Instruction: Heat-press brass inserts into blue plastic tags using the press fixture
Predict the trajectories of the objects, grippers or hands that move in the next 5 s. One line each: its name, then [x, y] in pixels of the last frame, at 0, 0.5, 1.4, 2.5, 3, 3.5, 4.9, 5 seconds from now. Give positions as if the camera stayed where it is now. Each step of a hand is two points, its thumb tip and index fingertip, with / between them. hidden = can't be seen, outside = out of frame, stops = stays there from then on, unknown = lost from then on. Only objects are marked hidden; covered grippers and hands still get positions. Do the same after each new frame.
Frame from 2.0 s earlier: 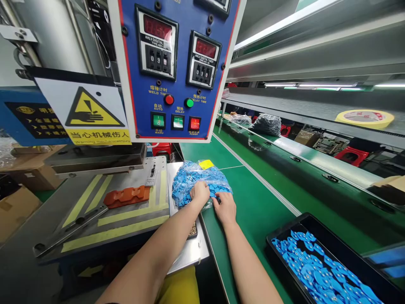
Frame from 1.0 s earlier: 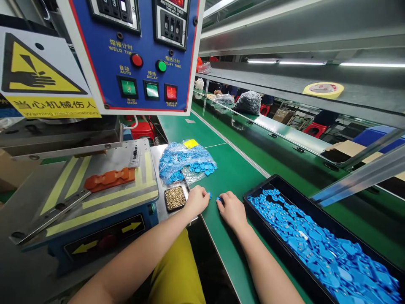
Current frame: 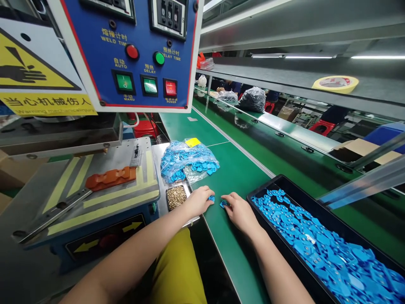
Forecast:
blue plastic tag: [212, 198] [212, 197] [206, 213] [95, 174] [100, 174] hidden [100, 176] [100, 176]
blue plastic tag: [223, 203] [223, 203] [213, 191] [121, 169] [119, 170] hidden [121, 171] [121, 171]
left hand: [213, 202]/[216, 198] [215, 201]/[215, 197] [205, 220]/[207, 212] [92, 177]/[98, 173] [97, 175]/[103, 174] [97, 174]/[105, 176] [74, 185]/[82, 179] [75, 188]/[84, 182]
right hand: [226, 205]/[222, 200] [226, 205]/[223, 204] [209, 195]/[215, 198] [114, 170]/[116, 167] [112, 168]/[108, 170] [109, 173]/[104, 170] [132, 170]/[127, 166] [145, 171]/[140, 167]

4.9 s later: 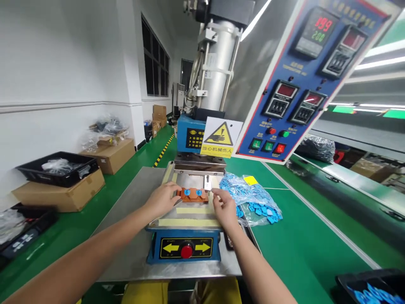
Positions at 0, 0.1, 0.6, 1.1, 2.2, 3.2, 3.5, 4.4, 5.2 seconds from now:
left hand: [179, 196]/[182, 192] [181, 199]/[185, 196] [241, 238]/[243, 237] [239, 236]/[242, 236] [253, 251]/[261, 253] [187, 232]/[190, 230] [179, 234]/[185, 233] [174, 193]/[178, 195] [186, 187]/[189, 192]
right hand: [216, 197]/[211, 193] [226, 202]/[220, 196] [246, 241]/[241, 234] [244, 239]/[241, 240] [254, 233]/[250, 232] [208, 218]/[208, 218] [205, 211]/[204, 208] [200, 190]/[196, 192] [200, 192]/[194, 191]

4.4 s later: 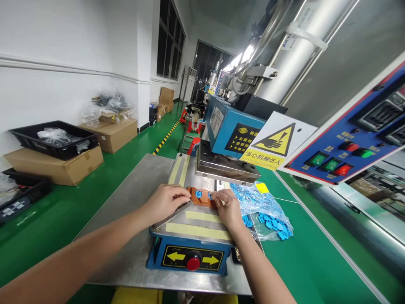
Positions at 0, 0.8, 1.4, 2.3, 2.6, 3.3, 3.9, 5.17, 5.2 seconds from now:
blue plastic tag: [210, 197] [210, 197] [210, 197] [210, 197] [210, 197] [210, 197] [200, 195] hidden hidden
left hand: [189, 197]/[192, 200] [199, 189]/[202, 194] [199, 188]/[202, 193] [197, 191]/[199, 193] [197, 191]/[200, 194] [195, 191]/[195, 191] [187, 193]/[184, 191] [192, 188]/[192, 188] [192, 188]/[193, 188]
right hand: [215, 195]/[209, 196] [215, 197]/[208, 195] [215, 199]/[209, 196] [215, 200]/[209, 195] [215, 200]/[208, 196] [217, 202]/[209, 198] [202, 199]/[198, 194] [207, 204]/[201, 195] [208, 204]/[201, 196]

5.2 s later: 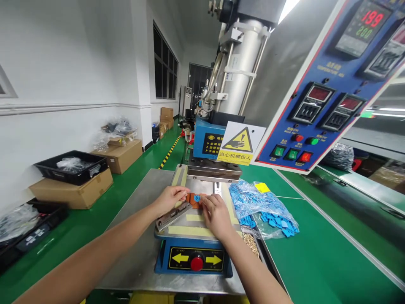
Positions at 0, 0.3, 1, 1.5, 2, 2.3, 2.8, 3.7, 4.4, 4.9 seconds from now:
left hand: [189, 192]/[190, 192] [187, 192]/[188, 197] [195, 195]/[195, 196] [198, 194]/[201, 197] [199, 195]/[202, 198] [196, 195]/[202, 198] [194, 197]/[202, 199] [255, 275]/[265, 276] [249, 245]/[251, 248] [261, 256]/[263, 259]
right hand: [204, 205]/[198, 198] [201, 205]/[197, 198] [203, 208]/[199, 198] [249, 234]/[242, 224] [256, 244]/[250, 234] [258, 244]/[251, 235] [258, 245]/[252, 237] [260, 256]/[257, 256] [255, 249]/[253, 251] [263, 247]/[260, 250]

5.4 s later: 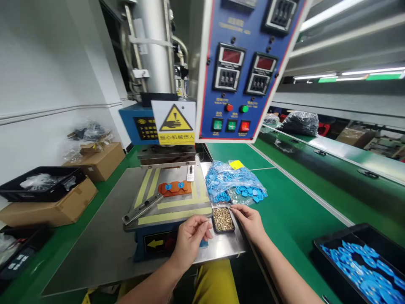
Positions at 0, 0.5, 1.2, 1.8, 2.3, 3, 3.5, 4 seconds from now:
left hand: [208, 223]/[209, 223] [152, 214]/[159, 213] [163, 183]/[167, 187] [160, 187]/[166, 189] [166, 185]/[167, 190] [165, 186]/[168, 188] [162, 184]/[169, 186] [124, 207]/[128, 201]
right hand: [233, 210]/[230, 209] [183, 179]/[179, 181] [182, 179]/[175, 182] [181, 181]/[173, 180] [182, 181]/[174, 179] [185, 181]/[175, 181] [185, 182]/[176, 182] [215, 198]/[214, 197]

